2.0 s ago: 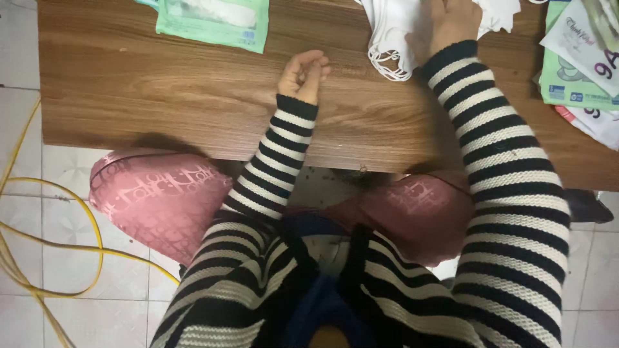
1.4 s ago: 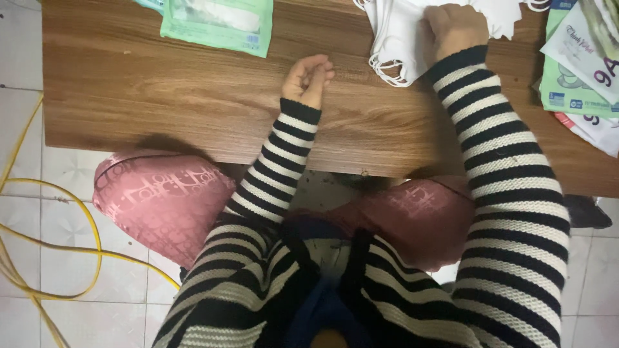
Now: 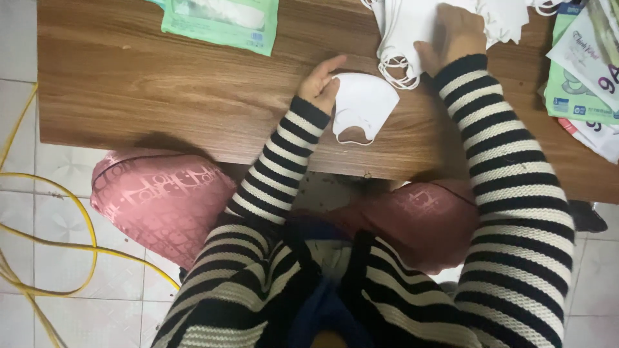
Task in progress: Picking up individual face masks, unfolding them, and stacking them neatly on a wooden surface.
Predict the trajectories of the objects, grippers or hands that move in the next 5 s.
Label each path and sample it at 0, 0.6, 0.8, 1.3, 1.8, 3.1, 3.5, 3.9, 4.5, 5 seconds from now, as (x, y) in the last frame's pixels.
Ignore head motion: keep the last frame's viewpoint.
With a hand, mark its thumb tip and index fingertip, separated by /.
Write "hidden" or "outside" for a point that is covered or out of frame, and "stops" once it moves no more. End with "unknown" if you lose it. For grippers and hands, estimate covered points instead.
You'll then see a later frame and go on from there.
white face mask: (364, 103) (355, 93) (339, 96) hidden hidden hidden hidden hidden hidden hidden
white face mask: (408, 29) (411, 37) (383, 74) (364, 94) (365, 94) hidden hidden hidden hidden hidden
white face mask: hidden hidden hidden (406, 18) (406, 18) (373, 88) (365, 94) (360, 95) stops
left hand: (336, 84)/(341, 55) (325, 71)/(330, 62) (325, 71)/(330, 58) (328, 70)/(336, 61) (332, 72)/(335, 63) (325, 72)/(330, 63) (325, 71)/(331, 62) (329, 72)/(335, 64) (329, 72)/(330, 63) (329, 75)/(328, 66)
right hand: (424, 43)/(441, 9) (441, 13)/(440, 10) (402, 51)/(404, 52) (371, 76)/(378, 75) (400, 38)/(402, 37) (388, 77)/(384, 69) (375, 83)/(377, 82) (371, 86)/(372, 83) (414, 41)/(435, 1) (409, 49)/outside

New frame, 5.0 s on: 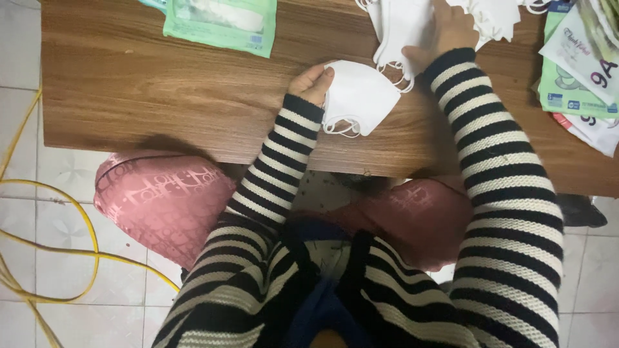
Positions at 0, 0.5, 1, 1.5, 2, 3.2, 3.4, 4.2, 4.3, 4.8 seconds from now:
white face mask: (404, 29) (408, 34) (425, 38) (374, 91) (364, 92) (359, 90) (362, 91) (360, 92) (359, 91) (349, 90)
white face mask: hidden hidden hidden hidden hidden hidden hidden (413, 27) (413, 27) (405, 46)
right hand: (409, 48)/outside (441, 13)/(446, 5) (459, 5)/outside (387, 68)/(390, 63) (373, 72)/(377, 64) (375, 78)/(377, 69) (384, 56)/(390, 50) (446, 7)/(450, 1) (447, 6)/(454, 8) (438, 16)/(436, 18)

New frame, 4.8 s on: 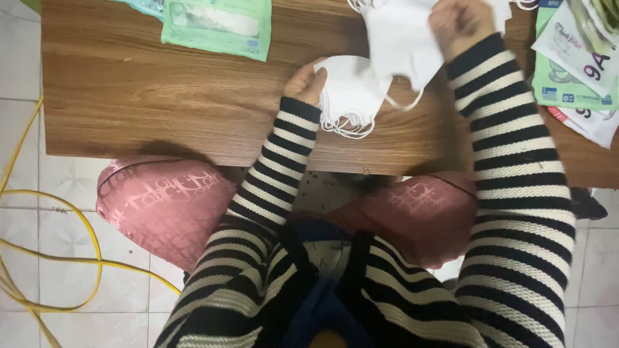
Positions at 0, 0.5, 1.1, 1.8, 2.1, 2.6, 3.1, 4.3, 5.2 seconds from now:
white face mask: (404, 43) (361, 88) (360, 90) (344, 91) hidden hidden hidden hidden hidden
white face mask: hidden hidden (405, 28) (397, 52) (367, 85) (362, 88) (361, 88) hidden hidden
white face mask: hidden hidden hidden hidden hidden hidden (405, 33) (363, 91) (364, 97)
white face mask: hidden hidden hidden hidden hidden hidden hidden (393, 26) (389, 55)
left hand: (322, 73)/(325, 59) (326, 72)/(327, 58) (328, 76)/(328, 60) (325, 77)/(325, 62) (325, 76)/(326, 66) (331, 79)/(331, 62) (329, 78)/(330, 64) (333, 80)/(331, 63) (333, 82)/(334, 65)
right hand: (436, 12)/(434, 14) (379, 63)/(383, 59) (425, 26)/outside (426, 27)/(427, 27) (388, 61)/(391, 62) (406, 35)/(410, 26) (438, 4)/(439, 2) (380, 58)/(384, 62) (389, 67)/(403, 28)

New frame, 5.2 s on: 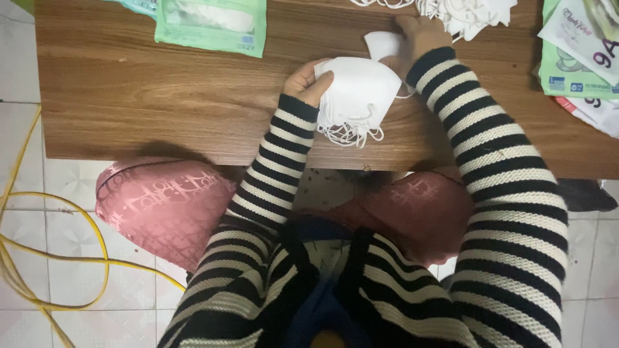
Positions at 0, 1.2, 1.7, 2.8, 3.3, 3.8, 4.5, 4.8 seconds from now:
white face mask: (386, 46) (379, 97) (370, 108) (354, 81) (353, 84) (346, 70) (327, 84) (328, 86)
pile of white face masks: hidden hidden hidden outside outside outside (353, 12) (363, 15)
left hand: (328, 77)/(330, 60) (330, 81)/(330, 62) (338, 88)/(339, 66) (325, 79)/(331, 67) (331, 80)/(335, 67) (324, 70)/(327, 57) (301, 87)/(301, 75) (301, 82)/(306, 75)
right hand: (386, 59)/(400, 18) (376, 87)/(379, 77) (365, 97)/(365, 83) (383, 42)/(388, 28) unknown

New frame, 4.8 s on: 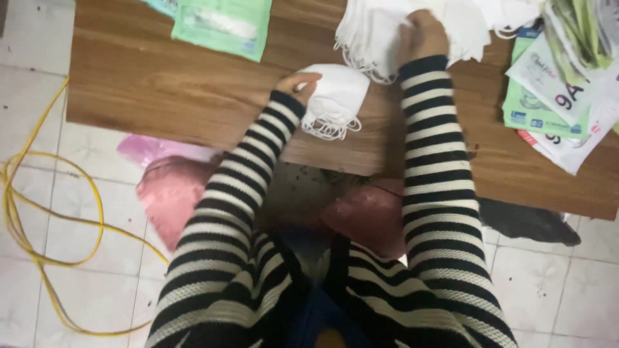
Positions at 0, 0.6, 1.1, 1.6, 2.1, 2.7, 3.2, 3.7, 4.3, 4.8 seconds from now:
white face mask: (389, 41) (352, 107) (340, 101) (334, 84) (331, 86) hidden hidden hidden hidden hidden
white face mask: hidden hidden hidden (397, 34) (397, 38) (347, 95) (340, 93) (338, 95) hidden hidden
white face mask: hidden hidden hidden hidden hidden (392, 29) (392, 29) (392, 29) (355, 88) (338, 94)
left hand: (313, 86)/(318, 80) (328, 80)/(331, 78) (315, 82)/(317, 80) (306, 62)/(311, 57) (310, 68)/(317, 61) (316, 74)/(326, 65) (320, 79)/(330, 72) (318, 77)/(325, 75) (313, 75)/(323, 68) (316, 77)/(323, 69)
right hand: (408, 29)/(410, 21) (360, 90)/(364, 84) (379, 63)/(381, 59) (399, 52)/(425, 21) (408, 45)/(416, 36) (353, 86)/(360, 81) (358, 73)/(364, 69) (403, 57)/(428, 25) (371, 81)/(377, 76) (357, 84)/(362, 80)

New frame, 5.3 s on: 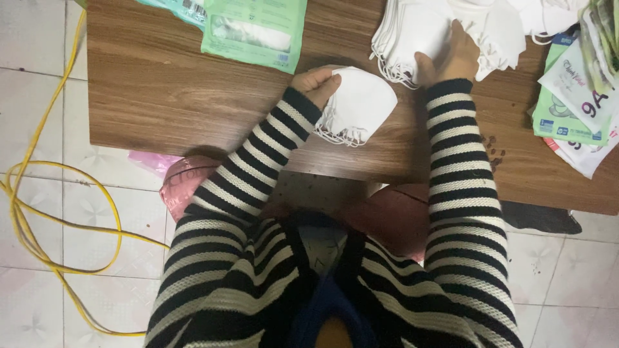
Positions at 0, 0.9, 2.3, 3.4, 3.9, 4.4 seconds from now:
white face mask: (422, 37) (387, 91) (358, 102) hidden hidden hidden
white face mask: hidden (425, 28) (426, 47) (364, 101) stops
right hand: (418, 55)/(458, 20) (404, 74)/(409, 70) (451, 42)/(455, 42) (423, 37)/(433, 29) (420, 48)/(465, 5) (438, 41)/(450, 32)

